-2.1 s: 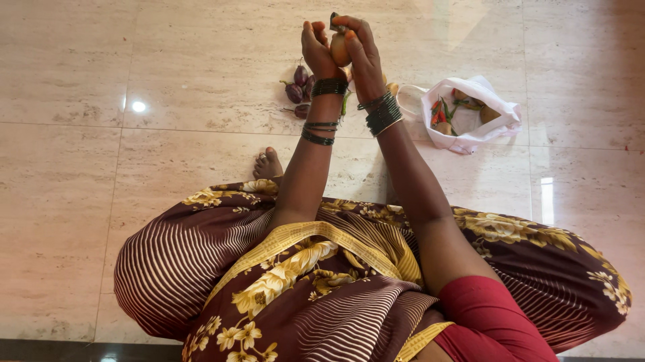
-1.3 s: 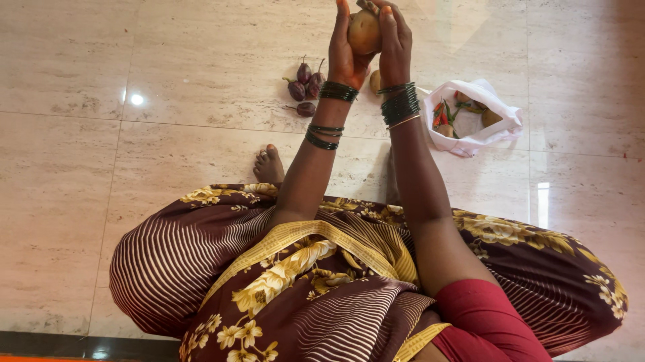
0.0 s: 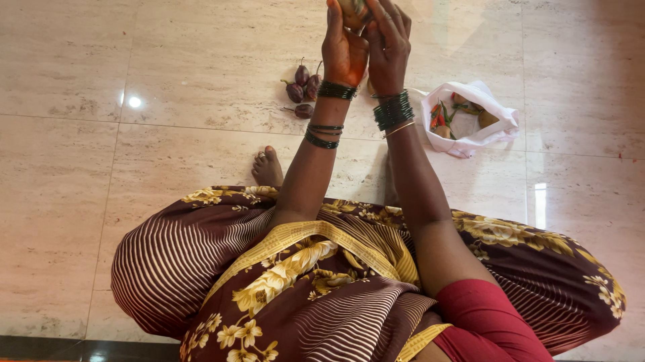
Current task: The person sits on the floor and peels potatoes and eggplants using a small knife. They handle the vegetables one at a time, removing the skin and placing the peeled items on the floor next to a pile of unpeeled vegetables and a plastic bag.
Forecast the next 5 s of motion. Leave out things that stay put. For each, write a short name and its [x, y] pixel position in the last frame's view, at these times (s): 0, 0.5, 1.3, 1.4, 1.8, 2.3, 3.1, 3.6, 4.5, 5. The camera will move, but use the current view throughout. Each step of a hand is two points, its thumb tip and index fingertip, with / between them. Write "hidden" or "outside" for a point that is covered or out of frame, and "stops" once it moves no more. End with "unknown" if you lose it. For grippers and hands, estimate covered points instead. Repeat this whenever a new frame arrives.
brown potato: [352, 12] [364, 27] [351, 17] [353, 21] [342, 21] [328, 18] [343, 24] [311, 16] [345, 48] [332, 98]
small green peeler: [360, 7] [374, 10] [364, 10] [369, 10] [342, 11] [342, 12] [347, 7] hidden hidden [334, 81]
left hand: [329, 9]/outside [347, 12]/[364, 8] [327, 14]/[342, 1] [331, 15]/outside [320, 13]/[338, 2] [302, 13]/[335, 7] [314, 10]/[348, 5] [278, 7]/outside [321, 21]/[344, 28] [311, 80]/[335, 84]
right hand: [372, 25]/[370, 1] [385, 16]/[378, 1] [367, 28]/[374, 3] [370, 26]/[375, 2] [356, 34]/[356, 10] [355, 37]/[350, 14] [363, 30]/[356, 9] unknown

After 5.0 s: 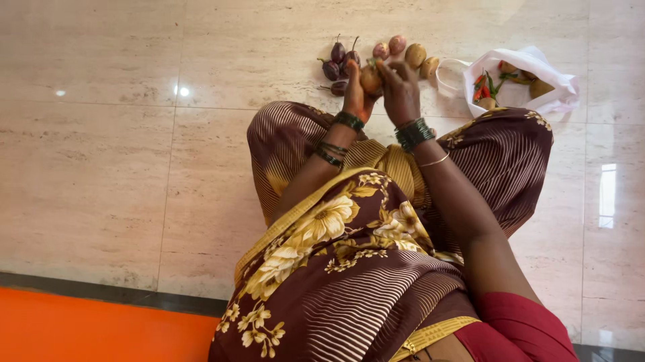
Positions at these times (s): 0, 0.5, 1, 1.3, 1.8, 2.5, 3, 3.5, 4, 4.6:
brown potato: [371, 79] [360, 92] [360, 91] [361, 83] [349, 82] [350, 83] [351, 85] [364, 105] stops
small green peeler: [372, 63] [365, 73] [359, 71] [370, 69] [339, 76] [343, 75] [355, 65] [367, 93] [366, 97] [365, 101]
left hand: [348, 63]/[374, 63] [338, 79]/[362, 78] [343, 80]/[358, 75] [346, 77]/[356, 70] [326, 75]/[348, 75] [328, 76]/[350, 73] [336, 75]/[352, 75] [354, 88]/[369, 93] [348, 95]/[369, 94] [361, 99]/[372, 97]
right hand: [383, 76]/[377, 62] [375, 89]/[371, 71] [372, 84]/[366, 68] [376, 88]/[374, 66] [354, 96]/[345, 80] [359, 93]/[349, 79] [366, 88]/[360, 69] [375, 104]/[372, 91] [357, 112]/[357, 103] [374, 115]/[369, 103]

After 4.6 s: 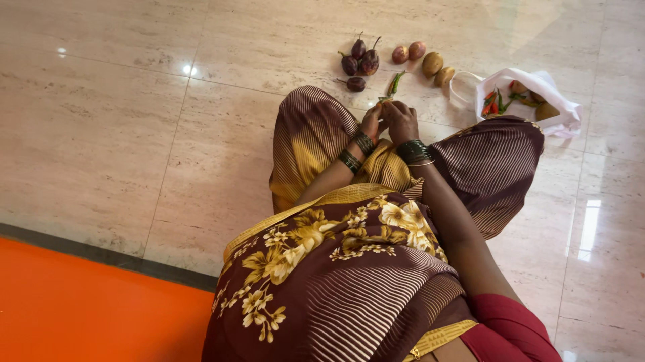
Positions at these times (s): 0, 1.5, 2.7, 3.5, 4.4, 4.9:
brown potato: [385, 107] [398, 115] [388, 117] [377, 114] [380, 114] [383, 117]
small green peeler: [385, 100] [401, 107] [388, 102] [382, 105] stops
left hand: [382, 98]/[393, 97] [405, 112]/[399, 103] [383, 99]/[394, 104] [367, 98]/[379, 105] [370, 98]/[386, 111] [380, 95]/[392, 113]
right hand: [392, 115]/[389, 103] [412, 106]/[408, 99] [399, 110]/[394, 101] [390, 113]/[386, 103] stops

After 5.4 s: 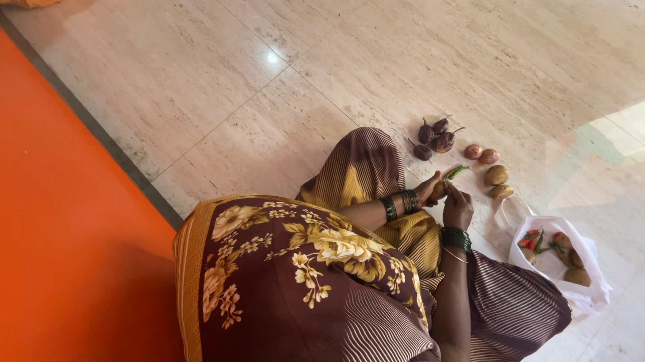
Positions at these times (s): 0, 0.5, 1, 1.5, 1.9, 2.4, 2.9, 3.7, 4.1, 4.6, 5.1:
left hand: [443, 164]/[452, 189] [434, 160]/[447, 173] [438, 165]/[452, 179] [436, 170]/[449, 184] [434, 168]/[444, 176] [431, 168]/[441, 176] [431, 168]/[443, 177] [429, 161]/[446, 175] [432, 167]/[445, 176] [433, 166]/[445, 172] [428, 166]/[441, 170]

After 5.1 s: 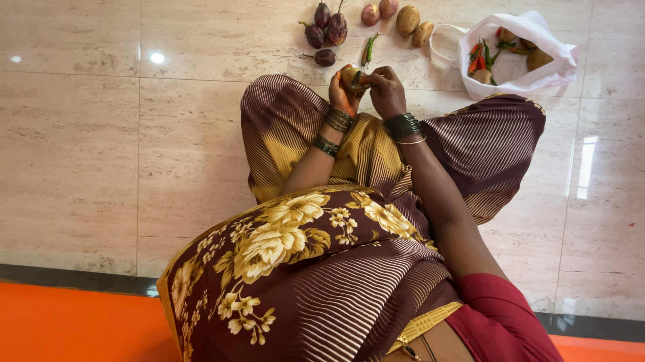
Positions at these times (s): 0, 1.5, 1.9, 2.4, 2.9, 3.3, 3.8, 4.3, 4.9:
small green peeler: [357, 78] [355, 72] [356, 72] [346, 79] [344, 86] [357, 70] [359, 72] [355, 79] [360, 79]
left hand: [337, 70]/[352, 64] [338, 68]/[355, 67] [335, 66]/[351, 67] [330, 66]/[351, 72] [322, 67]/[348, 72] [335, 65]/[356, 71] [335, 66]/[355, 70] [334, 67]/[352, 67] [340, 67]/[354, 65]
right hand: [375, 86]/[364, 81] [369, 83]/[361, 72] [368, 82]/[361, 72] [361, 91]/[351, 82] [358, 95]/[348, 86] [371, 82]/[362, 70] [374, 82]/[365, 72] [369, 88]/[358, 83] [374, 83]/[365, 78]

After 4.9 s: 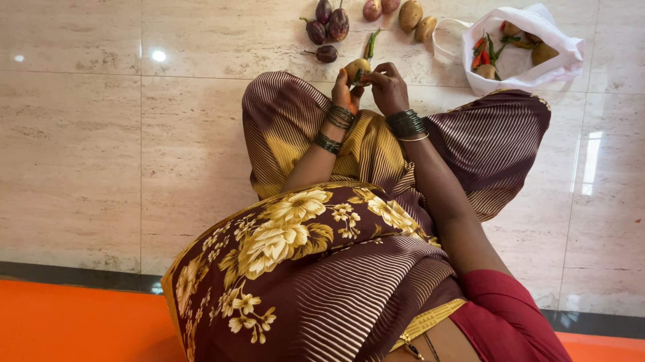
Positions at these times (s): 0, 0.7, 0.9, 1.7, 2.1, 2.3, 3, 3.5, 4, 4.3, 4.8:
brown potato: [358, 71] [358, 79] [360, 84] [371, 71] [365, 70] [360, 68] [351, 67] [355, 69] [359, 76] [356, 70] [358, 69]
small green peeler: [360, 76] [353, 73] [361, 69] [380, 56] [367, 54] [365, 58] [356, 65] [363, 60] [360, 61] [354, 63] [363, 62]
left hand: [340, 64]/[354, 61] [342, 61]/[364, 60] [345, 61]/[364, 65] [339, 56]/[374, 49] [346, 63]/[370, 46] [345, 64]/[369, 49] [337, 65]/[351, 52] [342, 65]/[356, 52] [346, 65]/[363, 63] stops
right hand: [375, 81]/[366, 76] [371, 82]/[363, 72] [376, 77]/[369, 64] [389, 69]/[383, 51] [376, 74]/[370, 57] [375, 75]/[369, 59] [369, 80]/[358, 68] [375, 75]/[367, 59] [374, 76]/[365, 61] [367, 81]/[358, 66] [374, 78]/[368, 62]

